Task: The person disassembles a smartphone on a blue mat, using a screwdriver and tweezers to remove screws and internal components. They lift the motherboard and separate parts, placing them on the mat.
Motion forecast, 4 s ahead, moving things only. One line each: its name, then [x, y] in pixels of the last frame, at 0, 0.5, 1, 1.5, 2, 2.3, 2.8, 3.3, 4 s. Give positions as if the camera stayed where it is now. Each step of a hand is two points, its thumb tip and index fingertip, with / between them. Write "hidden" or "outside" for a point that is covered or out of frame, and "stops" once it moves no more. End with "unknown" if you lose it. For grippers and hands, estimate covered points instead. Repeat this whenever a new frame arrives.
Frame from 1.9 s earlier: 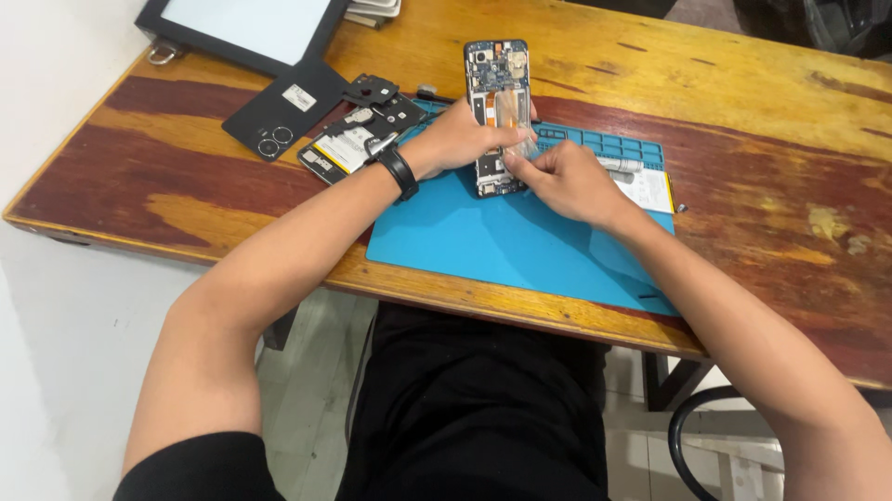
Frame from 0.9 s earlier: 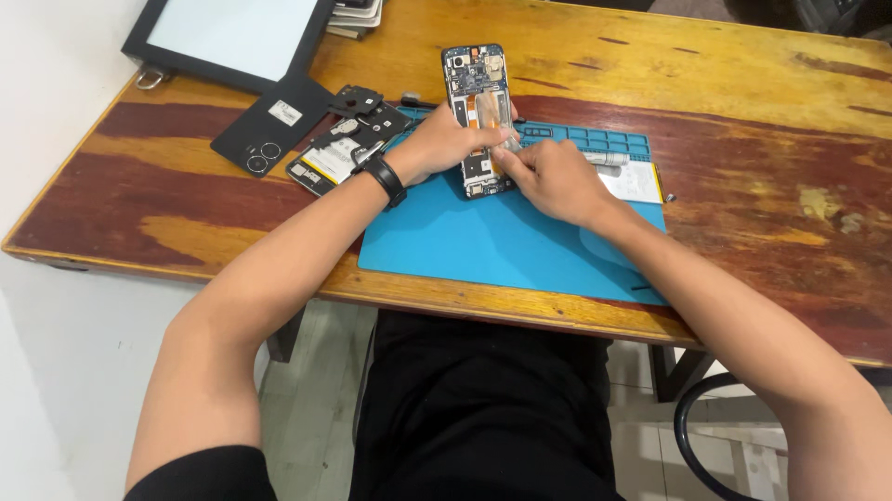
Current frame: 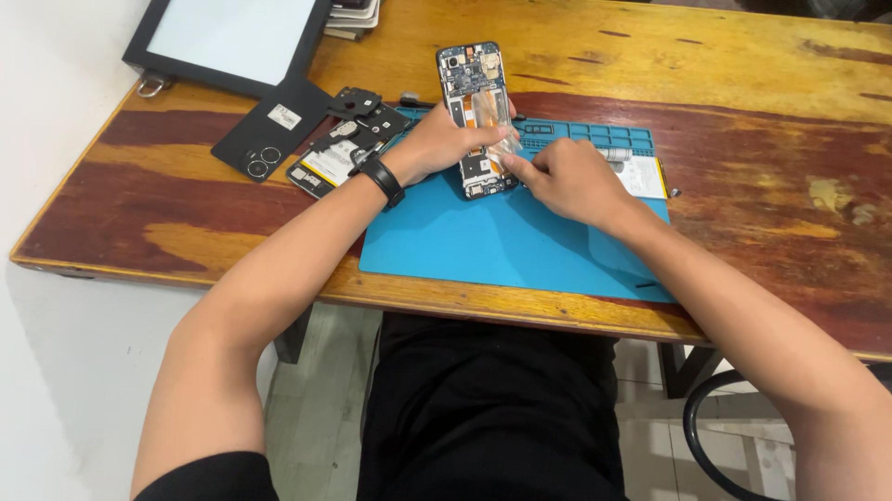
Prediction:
left hand: [506, 130]/[510, 111] [503, 119]/[510, 110] [486, 114]/[511, 105] [495, 108]/[511, 106] [491, 98]/[509, 95] [488, 99]/[505, 96] [486, 96]/[503, 101] [487, 101]/[498, 105] [495, 97]/[506, 107]
right hand: [505, 162]/[551, 196] [519, 172]/[524, 151] [521, 166]/[515, 152] [519, 172]/[514, 153] [527, 192]/[503, 140] [524, 196]/[502, 140] [510, 192]/[494, 142] [517, 159]/[504, 117] [491, 150]/[518, 141]

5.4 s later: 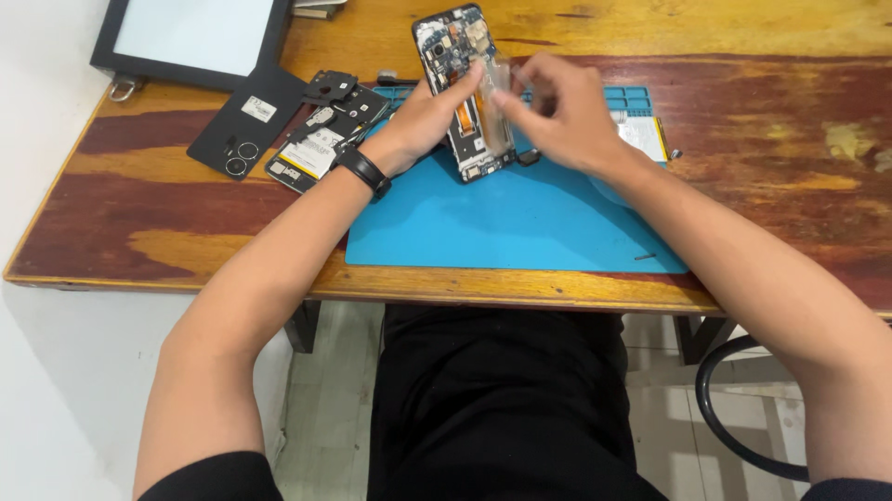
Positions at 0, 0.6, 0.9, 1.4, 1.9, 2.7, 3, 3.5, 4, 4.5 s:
open phone chassis with motherboard: [464, 93] [495, 117] [494, 123] [498, 129] [493, 137] [445, 130] [445, 202] [482, 229] [472, 226] [472, 226]
silver precision screwdriver: [617, 117] [617, 117] [617, 117] [617, 117] [617, 117] [617, 117] [617, 117] [597, 120] [609, 50] [609, 84]
metal tweezers: hidden [542, 47] [545, 62] [552, 67] [551, 58] [593, 67] [604, 90] [597, 90] [589, 90] [589, 90]
black plastic phone midframe: hidden [382, 119] [382, 119] [382, 119] [382, 119] [382, 119] [382, 119] [382, 119] [382, 119] [392, 144]
left hand: [479, 68]/[491, 71] [517, 97]/[532, 100] [506, 76]/[538, 100] [498, 73]/[528, 99] [498, 70]/[514, 101] [471, 76]/[462, 80] [504, 190]/[503, 172] [541, 247]/[546, 188] [484, 140]/[470, 93] [438, 173]/[401, 123]
right hand: [502, 99]/[521, 95] [521, 70]/[517, 36] [521, 88]/[513, 38] [522, 90]/[527, 20] [534, 59]/[523, 50] [587, 82]/[600, 73] [607, 101]/[619, 89] [586, 118]/[598, 90] [604, 58]/[622, 50] [598, 103]/[623, 88]

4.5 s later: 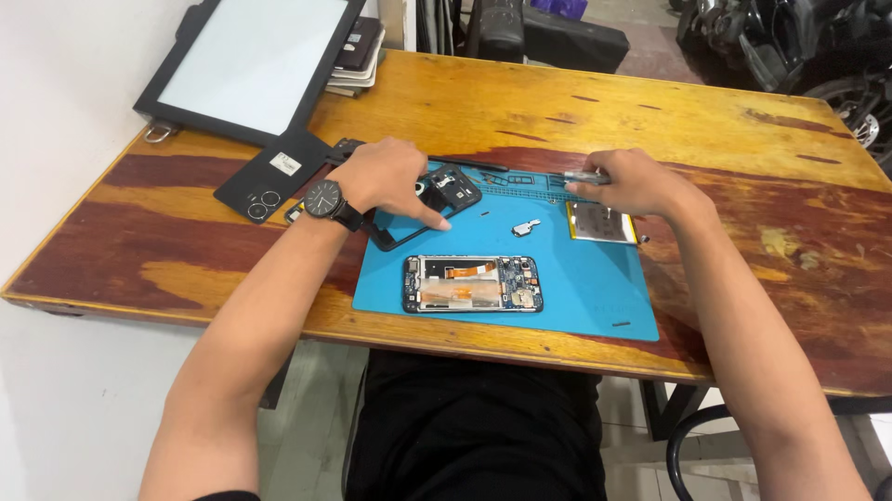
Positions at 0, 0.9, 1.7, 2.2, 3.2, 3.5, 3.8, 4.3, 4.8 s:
silver precision screwdriver: [583, 177] [551, 201] [540, 193] [580, 162] [590, 167] [565, 186] [552, 190] [550, 192] [553, 181]
black plastic phone midframe: [422, 206] [406, 183] [417, 185] [419, 185] [421, 184] [421, 187] [424, 185] [427, 187] hidden
small silver and black speaker module: [525, 227] [527, 223] [512, 206] [517, 211] stops
left hand: [435, 234]/[403, 189] [421, 201]/[394, 150] [469, 188]/[465, 167] [475, 208]/[474, 186] [455, 193]/[447, 167] [455, 197]/[448, 171] [457, 197]/[449, 171] [461, 197]/[455, 171] [498, 210]/[500, 187]
right hand: [571, 190]/[590, 180] [540, 232]/[525, 213] [526, 213]/[529, 204] [567, 176]/[574, 162] [583, 190]/[579, 180] [565, 200]/[556, 185] [558, 205]/[553, 193] [556, 206]/[560, 190] [526, 197]/[523, 198]

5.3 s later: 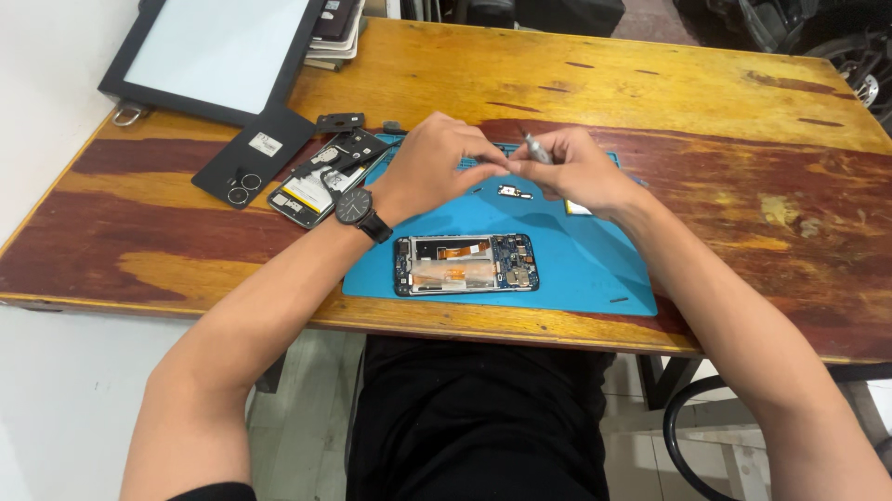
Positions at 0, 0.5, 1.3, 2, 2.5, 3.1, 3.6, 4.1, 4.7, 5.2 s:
left hand: [502, 177]/[501, 166] [496, 171]/[492, 162] [461, 186]/[457, 176] [469, 188]/[462, 185] [465, 111]/[463, 133] [459, 100]/[458, 126] [470, 114]/[474, 127] [476, 125]/[476, 137] [478, 131]/[474, 137] [503, 179]/[499, 176]
right hand: [515, 168]/[509, 172] [516, 161]/[511, 167] [520, 174]/[528, 171] [516, 174]/[524, 173] [515, 163]/[518, 159] [516, 162]/[521, 165] [514, 156]/[515, 145] [518, 156]/[519, 140] [517, 156]/[519, 142] [534, 132]/[554, 137]

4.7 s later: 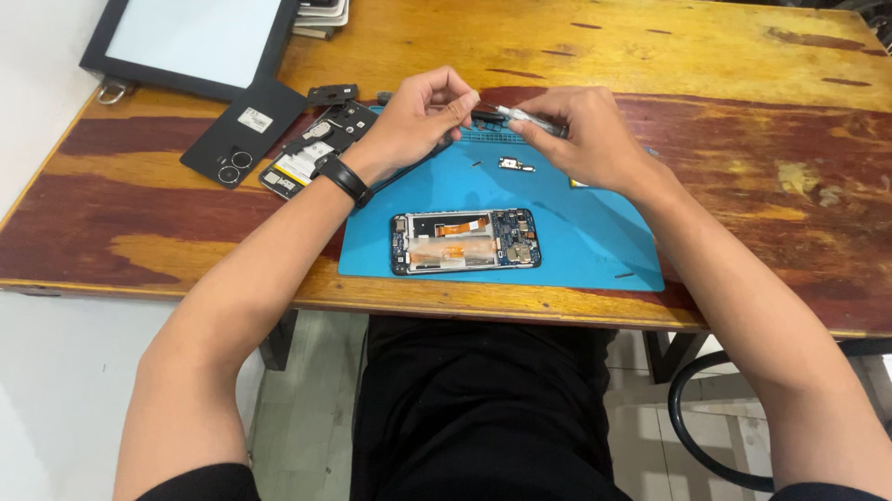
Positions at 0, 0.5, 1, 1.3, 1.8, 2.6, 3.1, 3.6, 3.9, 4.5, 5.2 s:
silver precision screwdriver: [530, 121] [544, 137] [556, 101] [547, 86] [540, 107] [503, 147] [499, 149] [499, 150] [499, 149] [503, 150] [571, 89]
left hand: [475, 103]/[471, 109] [501, 154]/[497, 151] [500, 163]/[498, 156] [506, 163]/[501, 158] [511, 184]/[506, 188] [507, 181]/[488, 211] [503, 192]/[491, 210] [504, 179]/[495, 196] [504, 179]/[495, 195] [503, 179]/[492, 204] [504, 292]/[498, 206]
right hand: [516, 129]/[518, 114] [535, 103]/[556, 108] [536, 102]/[547, 80] [540, 81]/[577, 46] [531, 100]/[566, 65] [496, 150]/[518, 114] [503, 144]/[514, 127] [507, 139]/[517, 132] [510, 140]/[514, 134] [509, 138]/[516, 129] [563, 75]/[554, 72]

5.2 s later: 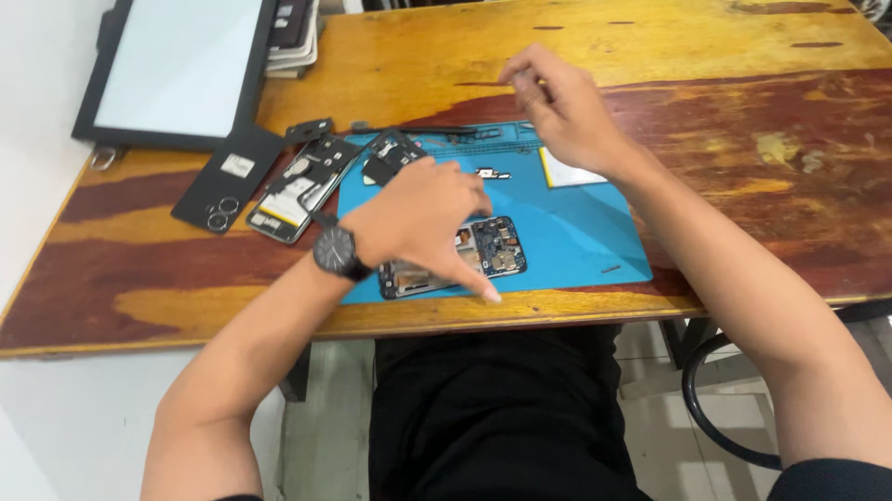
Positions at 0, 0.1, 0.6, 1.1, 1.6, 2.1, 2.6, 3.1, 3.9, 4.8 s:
open phone chassis with motherboard: [453, 257] [453, 255] [458, 209] [444, 178] [435, 135] [406, 106] [443, 118] [442, 91] [401, 116] [400, 132]
silver precision screwdriver: [527, 92] [525, 86] [529, 82] [529, 90] [509, 104] [499, 146] [484, 159] [504, 125] [497, 119] [497, 126]
left hand: [486, 299]/[472, 215] [489, 299]/[476, 216] [488, 221]/[479, 164] [464, 160]/[460, 114] [438, 107]/[427, 68] [359, 51]/[425, 63] [428, 81]/[420, 56] [382, 55]/[392, 45] [386, 58]/[392, 65] [404, 84]/[410, 51]
right hand: [517, 79]/[507, 77] [515, 82]/[506, 79] [518, 77]/[509, 70] [517, 81]/[509, 76] [497, 113]/[486, 104] [468, 185]/[465, 141] [458, 173]/[468, 164] [476, 124]/[483, 133] [472, 128]/[481, 128] [501, 133]/[516, 135]

